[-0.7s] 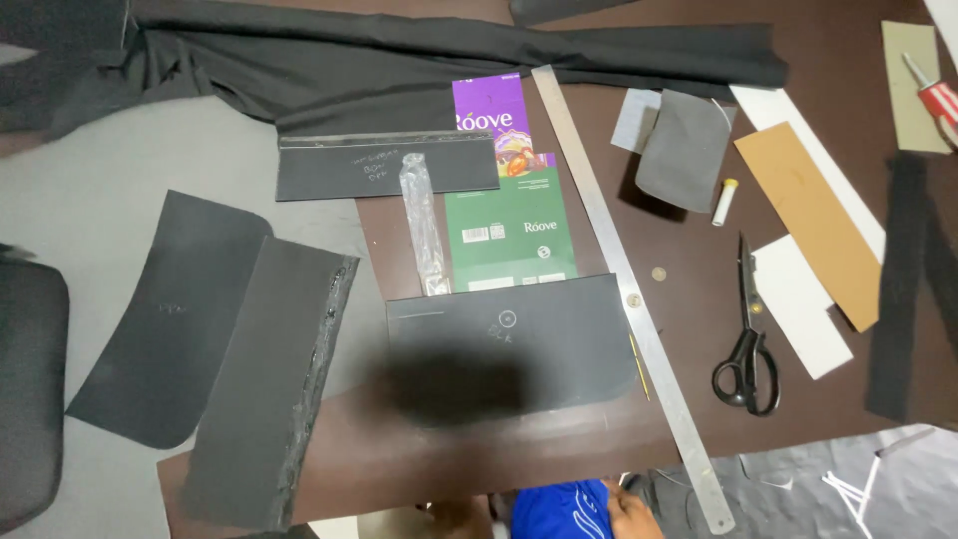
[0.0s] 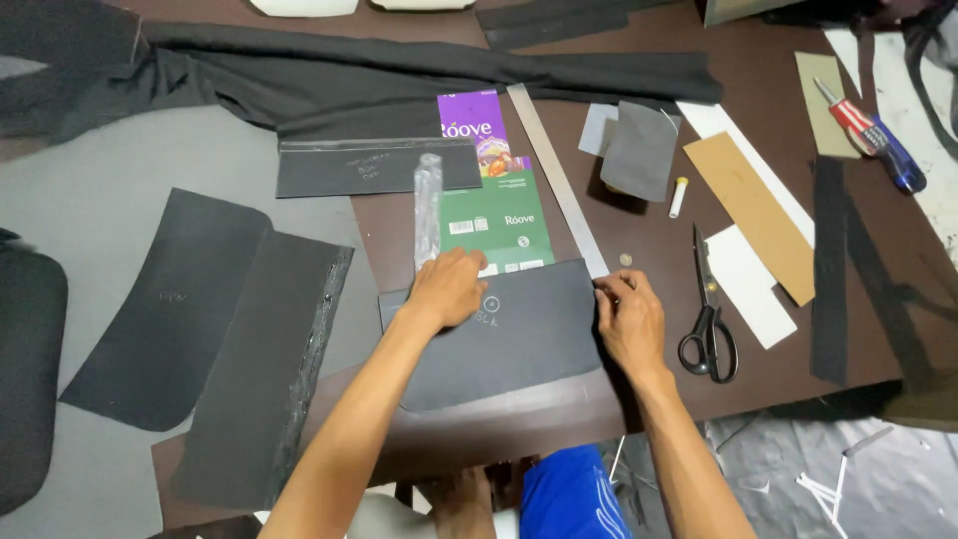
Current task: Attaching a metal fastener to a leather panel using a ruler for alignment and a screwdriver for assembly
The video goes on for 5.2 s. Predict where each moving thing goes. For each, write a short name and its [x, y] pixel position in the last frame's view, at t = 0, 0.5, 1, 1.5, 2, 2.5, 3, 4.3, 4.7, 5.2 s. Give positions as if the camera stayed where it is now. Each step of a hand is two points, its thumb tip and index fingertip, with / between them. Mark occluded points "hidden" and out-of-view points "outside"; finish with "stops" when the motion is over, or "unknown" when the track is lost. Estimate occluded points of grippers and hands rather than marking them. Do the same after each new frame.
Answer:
black leather panel with circle mark: [494, 335] [488, 345] [494, 352] [493, 351] [497, 352] [509, 359] [513, 361] [534, 346] stops
small round metal snap fastener: hidden hidden [620, 280] [615, 281] [570, 315] [523, 357] [512, 359] [531, 382] stops
left hand: [482, 284]/[480, 268] [453, 303]/[461, 300] [442, 318]/[454, 304] [442, 317]/[455, 302] [451, 321]/[453, 308] [467, 335]/[476, 324] [473, 337]/[481, 328] [491, 356]/[497, 347] stops
right hand: [603, 291]/[599, 280] [606, 282]/[604, 271] [607, 285]/[612, 278] [612, 284]/[615, 278] [566, 320]/[561, 305] [516, 360]/[522, 341] [501, 359]/[521, 331] [521, 376]/[560, 351] stops

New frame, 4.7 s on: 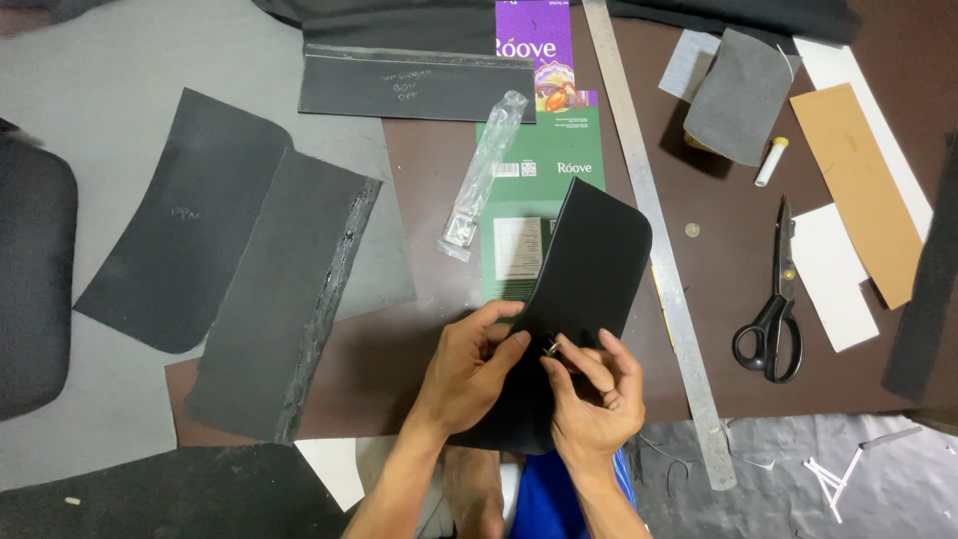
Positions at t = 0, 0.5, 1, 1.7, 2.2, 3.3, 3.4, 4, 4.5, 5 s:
black leather panel with circle mark: [561, 311] [564, 314] [563, 314] [564, 315] [561, 320] [551, 331] [551, 332] [538, 338] [523, 345] [521, 356]
small round metal snap fastener: [551, 347] [552, 347] [552, 347] [552, 348] [550, 353] [534, 357] [534, 355] [527, 358] [618, 320] hidden
left hand: [525, 334]/[534, 324] [526, 333]/[537, 325] [526, 336]/[535, 323] [526, 337]/[536, 324] [526, 349]/[535, 328] [513, 357]/[515, 331] [513, 357]/[513, 330] [503, 348]/[509, 318] [488, 342]/[501, 323] [481, 326]/[507, 309]
right hand: [551, 355]/[601, 335] [551, 355]/[605, 333] [551, 356]/[607, 332] [545, 358]/[581, 338] [544, 365]/[553, 358] [532, 367]/[534, 364] [532, 367]/[534, 363] [522, 370]/[527, 362] [612, 325]/[622, 321] [632, 303]/[634, 303]

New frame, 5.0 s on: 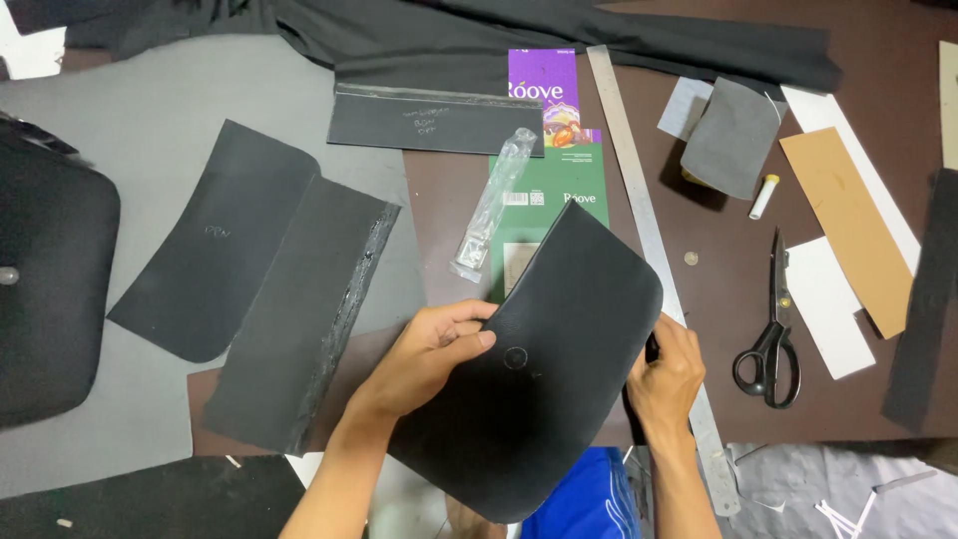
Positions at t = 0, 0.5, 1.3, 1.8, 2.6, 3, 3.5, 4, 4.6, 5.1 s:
black leather panel with circle mark: [536, 364] [530, 356] [515, 337] stops
small round metal snap fastener: hidden hidden [655, 305] [654, 310] [652, 313] [653, 312] [678, 313] [552, 310] [526, 322] [521, 305]
left hand: [499, 334]/[523, 320] [508, 306]/[536, 303] [507, 294]/[532, 273] [499, 290]/[516, 270] [492, 329]/[500, 278] [492, 329]/[498, 281] [498, 326]/[503, 276] [503, 315]/[503, 293] [515, 321]/[519, 316] [516, 304]/[515, 309]
right hand: [638, 324]/[639, 324] [643, 332]/[644, 332] [655, 320]/[659, 307] [653, 320]/[660, 309] [653, 318]/[661, 321] [655, 315]/[662, 321] [682, 316]/[688, 311] [555, 309]/[560, 302] [534, 332]/[534, 326] [586, 323]/[580, 327]

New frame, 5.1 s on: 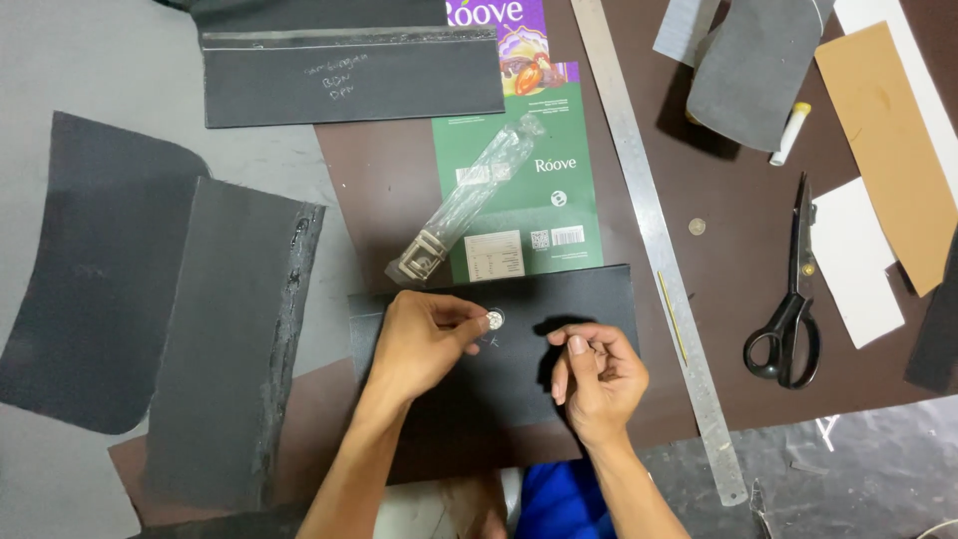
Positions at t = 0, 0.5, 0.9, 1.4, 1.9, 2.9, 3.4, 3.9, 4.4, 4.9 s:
small round metal snap fastener: [494, 319] [493, 315] [494, 317] [494, 315] [495, 315] [495, 315] [489, 310] [508, 361] [532, 317] [688, 261]
left hand: [487, 320]/[488, 323] [486, 319]/[487, 310] [485, 322]/[487, 311] [485, 321]/[488, 311] [489, 320]/[491, 309] [488, 321]/[493, 313] [488, 317]/[488, 305] [493, 364]/[497, 367] [466, 334]/[464, 316] [471, 337]/[463, 308]
right hand: [575, 336]/[567, 338] [585, 333]/[573, 329] [591, 332]/[573, 329] [591, 332]/[571, 329] [589, 332]/[569, 329] [551, 330]/[546, 316] [564, 325]/[556, 313] [513, 368]/[509, 362] [542, 322]/[541, 315] [701, 269]/[702, 273]

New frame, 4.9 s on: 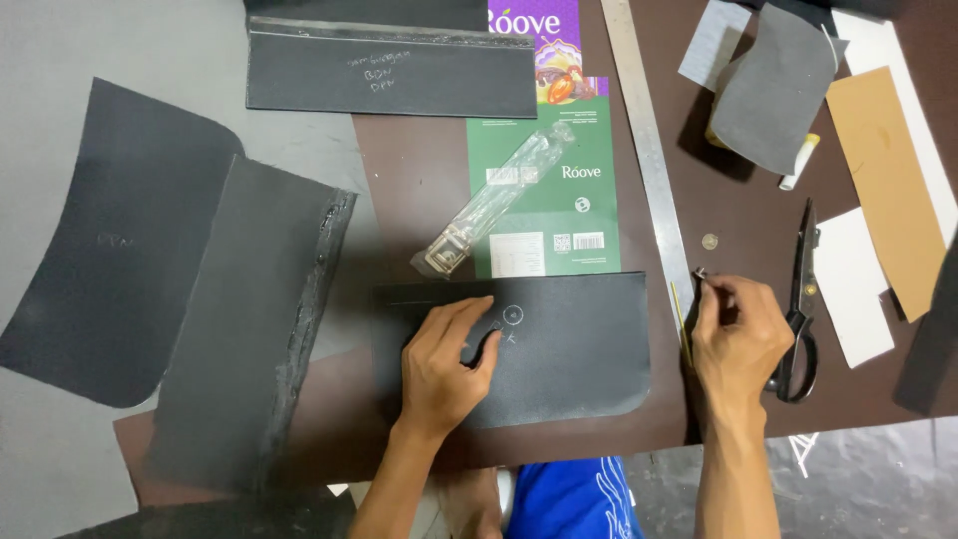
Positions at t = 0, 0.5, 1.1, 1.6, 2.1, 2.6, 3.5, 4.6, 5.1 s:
black leather panel with circle mark: [515, 350] [515, 350] [519, 367] [555, 332] [579, 287] [569, 264] [570, 272] [584, 255] [581, 268]
left hand: [495, 330]/[490, 300] [488, 349]/[474, 280] [482, 334]/[481, 314] [493, 371]/[487, 346] [505, 328]/[498, 296] [506, 309]/[496, 279] [515, 306]/[501, 266] [526, 269]/[504, 213] [517, 320]/[508, 266]
right hand: [713, 282]/[715, 285] [657, 343]/[665, 335] [673, 355]/[681, 339] [689, 376]/[664, 334] [659, 369]/[650, 340] [626, 369]/[652, 327] [629, 365]/[650, 329] [653, 352]/[679, 319] [649, 347]/[674, 323]

